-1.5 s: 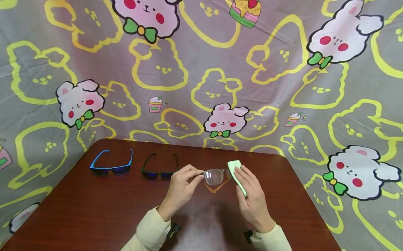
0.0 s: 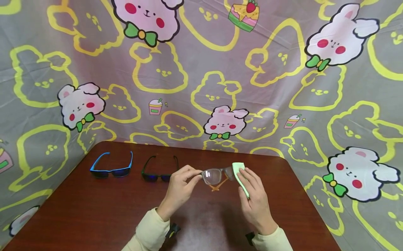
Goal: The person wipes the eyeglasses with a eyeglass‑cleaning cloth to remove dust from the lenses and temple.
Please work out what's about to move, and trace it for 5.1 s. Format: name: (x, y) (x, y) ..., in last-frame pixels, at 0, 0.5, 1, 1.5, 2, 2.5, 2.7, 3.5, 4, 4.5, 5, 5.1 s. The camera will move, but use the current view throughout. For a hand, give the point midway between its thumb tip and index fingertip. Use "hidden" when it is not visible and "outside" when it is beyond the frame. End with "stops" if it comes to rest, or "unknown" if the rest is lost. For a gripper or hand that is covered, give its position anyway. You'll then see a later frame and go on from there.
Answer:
clear eyeglasses with orange temples: (221, 174) (222, 178) (223, 176) (224, 177) (224, 179) (223, 181) (223, 181) (220, 186) (218, 183) (218, 179) stops
left hand: (203, 175) (205, 177) (203, 176) (203, 178) (205, 179) (203, 180) (203, 181) (201, 187) (199, 185) (200, 183) stops
right hand: (238, 180) (235, 180) (244, 176) (248, 176) (249, 177) (248, 179) (247, 180) (244, 182) (244, 179) (241, 178) (237, 187) (236, 188)

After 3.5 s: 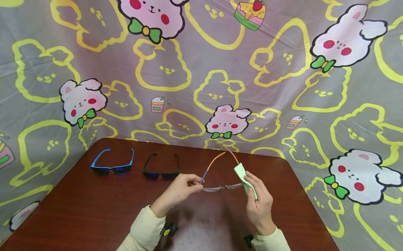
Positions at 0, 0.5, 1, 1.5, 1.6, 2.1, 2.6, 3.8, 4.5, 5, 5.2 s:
clear eyeglasses with orange temples: (222, 185) (221, 182) (220, 179) (220, 177) (220, 178) (220, 178) (221, 179) (219, 179) (221, 179) (217, 180) (216, 178)
light green cleaning cloth: (244, 178) (243, 175) (244, 177) (238, 180) (237, 181) (231, 182) (231, 181) (229, 184) (231, 180) (226, 182) (226, 184)
left hand: (204, 186) (201, 185) (202, 182) (203, 181) (203, 181) (204, 180) (206, 181) (203, 177) (205, 177) (202, 176) (201, 175)
right hand: (247, 182) (247, 179) (244, 179) (240, 187) (238, 188) (233, 191) (232, 188) (231, 191) (231, 188) (228, 189) (226, 188)

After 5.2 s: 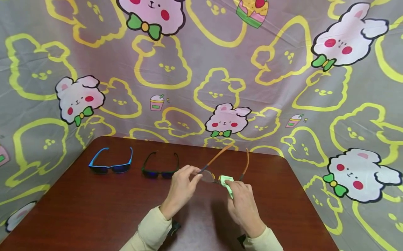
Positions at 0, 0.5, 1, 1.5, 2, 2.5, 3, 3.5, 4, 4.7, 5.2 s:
clear eyeglasses with orange temples: (217, 178) (216, 176) (217, 178) (216, 169) (217, 167) (219, 167) (218, 166) (220, 168) (221, 168) (218, 169) (218, 177)
light green cleaning cloth: (227, 183) (229, 184) (224, 181) (221, 182) (220, 184) (218, 185) (219, 186) (219, 187) (219, 187) (218, 190) (227, 192)
left hand: (202, 174) (201, 175) (206, 178) (207, 177) (208, 178) (210, 181) (210, 179) (211, 180) (213, 181) (209, 179) (203, 175)
right hand: (227, 188) (230, 184) (227, 181) (222, 187) (224, 190) (222, 189) (222, 191) (223, 192) (222, 190) (221, 194) (228, 189)

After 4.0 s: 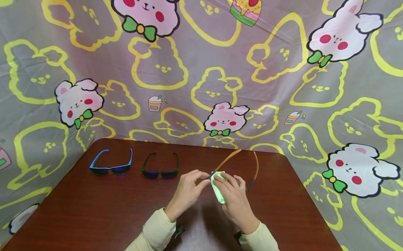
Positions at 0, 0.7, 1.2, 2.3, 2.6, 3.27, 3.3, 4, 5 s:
clear eyeglasses with orange temples: (219, 167) (216, 167) (216, 175) (215, 181) (217, 181) (219, 181) (219, 181) (221, 183) (218, 188)
light green cleaning cloth: (217, 185) (216, 189) (225, 190) (246, 179) (244, 179) (236, 180) (236, 180) (236, 181) (233, 184)
left hand: (211, 180) (207, 177) (201, 174) (199, 176) (200, 177) (202, 178) (202, 178) (205, 179) (203, 182)
right hand: (220, 189) (219, 192) (225, 187) (250, 181) (245, 181) (234, 183) (234, 183) (242, 183) (238, 185)

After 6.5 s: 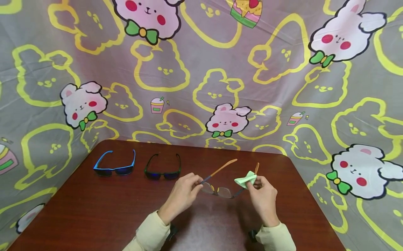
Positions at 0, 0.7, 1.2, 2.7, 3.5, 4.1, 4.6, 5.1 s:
clear eyeglasses with orange temples: (216, 190) (212, 192) (207, 196) (206, 200) (205, 204) stops
light green cleaning cloth: (246, 180) (251, 178) (256, 174) (218, 183) (214, 188) stops
left hand: (203, 186) (201, 187) (200, 187) (207, 188) stops
right hand: (250, 181) (255, 179) (262, 175) (218, 184) (214, 189) stops

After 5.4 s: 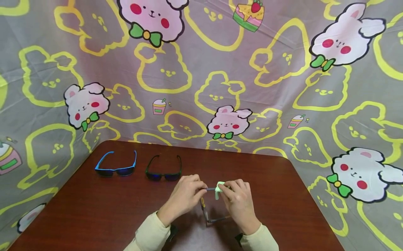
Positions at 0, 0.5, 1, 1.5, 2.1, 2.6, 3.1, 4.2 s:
light green cleaning cloth: (219, 188) (220, 187) (222, 186) (225, 187) (227, 185) (228, 185) (231, 186) (234, 185)
left hand: (207, 191) (206, 190) (205, 190) (205, 191) (204, 190) (204, 190) (202, 189) (198, 189)
right hand: (218, 189) (220, 188) (222, 187) (224, 187) (228, 185) (229, 184) (232, 184) (234, 183)

